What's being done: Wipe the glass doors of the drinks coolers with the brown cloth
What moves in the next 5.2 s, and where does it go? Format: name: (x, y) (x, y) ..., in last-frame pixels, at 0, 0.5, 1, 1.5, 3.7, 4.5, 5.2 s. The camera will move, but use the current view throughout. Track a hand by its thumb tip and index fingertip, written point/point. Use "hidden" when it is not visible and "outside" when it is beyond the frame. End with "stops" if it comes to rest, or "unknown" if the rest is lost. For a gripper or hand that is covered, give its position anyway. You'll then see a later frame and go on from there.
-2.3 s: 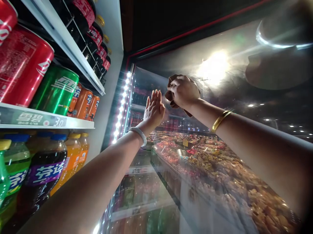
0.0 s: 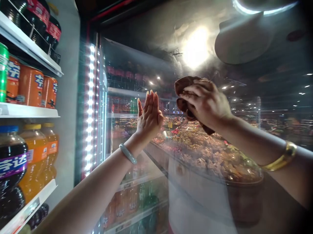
brown cloth: (187, 95) (196, 106) (210, 112) (220, 117) (258, 156) (243, 185) (240, 186)
left hand: (158, 113)/(158, 91) (161, 113)/(161, 93) (189, 118)/(192, 98) (191, 118)/(193, 99) (218, 168)/(217, 150) (217, 181)/(216, 161) (198, 188)/(197, 165)
right hand: (185, 101)/(175, 93) (195, 112)/(186, 105) (209, 120)/(202, 112) (215, 123)/(209, 115) (248, 163)/(251, 152) (238, 198)/(238, 192) (228, 188)/(229, 182)

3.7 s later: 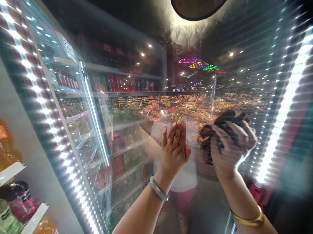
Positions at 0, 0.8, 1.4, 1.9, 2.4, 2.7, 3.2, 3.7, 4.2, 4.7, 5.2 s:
brown cloth: (223, 130) (206, 155) (201, 157) (165, 144) (143, 148) (138, 155) (121, 156) (117, 160) (99, 166) (101, 171) (110, 178)
left hand: (185, 143)/(184, 126) (183, 153)/(183, 136) (163, 160)/(161, 141) (153, 192)/(149, 152) (142, 156)/(143, 149) (139, 166)/(140, 162) (123, 162)/(121, 155) (117, 164)/(113, 157) (105, 167)/(100, 161) (104, 173)/(99, 168) unknown
right hand: (214, 136)/(214, 126) (201, 165)/(198, 162) (193, 158)/(192, 154) (156, 175)/(154, 155) unknown

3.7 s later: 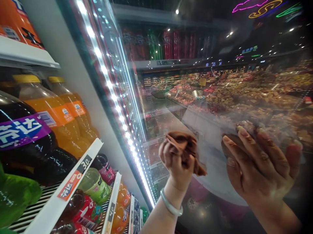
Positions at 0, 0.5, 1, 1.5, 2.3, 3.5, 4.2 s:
brown cloth: (185, 147) (160, 148) (160, 153) (170, 161) (187, 177) outside outside
left hand: (185, 151)/(181, 143) (166, 150)/(161, 144) (162, 155)/(157, 149) unknown
right hand: (226, 156)/(227, 141) (197, 162)/(193, 151) (197, 162)/(191, 151) (190, 175)/(184, 166) (211, 192)/(202, 179) outside outside

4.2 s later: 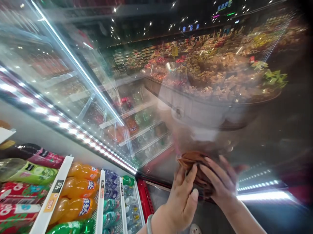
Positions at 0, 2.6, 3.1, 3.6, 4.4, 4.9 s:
brown cloth: (197, 166) hidden hidden (237, 177) (183, 157) (162, 149)
left hand: (190, 189)/(190, 166) (253, 190)/(252, 153) (232, 195)/(223, 162) (205, 182)/(195, 158) (171, 171)/(160, 144) (151, 159)/(140, 138)

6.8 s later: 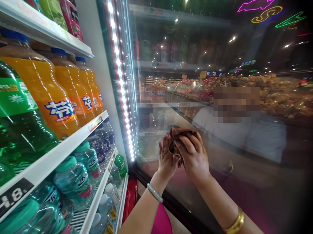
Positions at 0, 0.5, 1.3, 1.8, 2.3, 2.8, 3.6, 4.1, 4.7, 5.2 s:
brown cloth: (182, 138) (206, 146) (248, 196) outside outside outside (211, 177) (186, 163) (164, 157) (164, 172)
left hand: (179, 154)/(171, 138) (195, 164)/(185, 143) (240, 215)/(230, 176) outside/(259, 195) outside/(255, 205) (237, 230)/(232, 193) (192, 179)/(188, 159) (176, 172)/(172, 151) (159, 162)/(155, 148) (159, 179)/(158, 165)
right hand: (181, 147)/(176, 142) (202, 157)/(195, 149) (249, 207)/(240, 193) outside/(299, 230) outside outside/(251, 226) (208, 188)/(203, 178) (183, 173)/(178, 167) (162, 166)/(159, 162) (161, 182)/(159, 178)

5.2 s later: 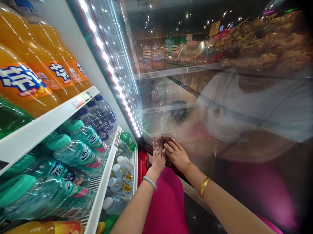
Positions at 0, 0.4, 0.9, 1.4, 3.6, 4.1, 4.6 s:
brown cloth: (168, 144) (177, 143) (224, 161) (229, 168) hidden hidden hidden
left hand: (164, 150)/(162, 138) (174, 152)/(170, 136) (220, 178)/(209, 149) (225, 184)/(213, 155) unknown
right hand: (165, 152)/(164, 149) (176, 153)/(172, 150) (217, 174)/(210, 168) (223, 181)/(215, 174) unknown

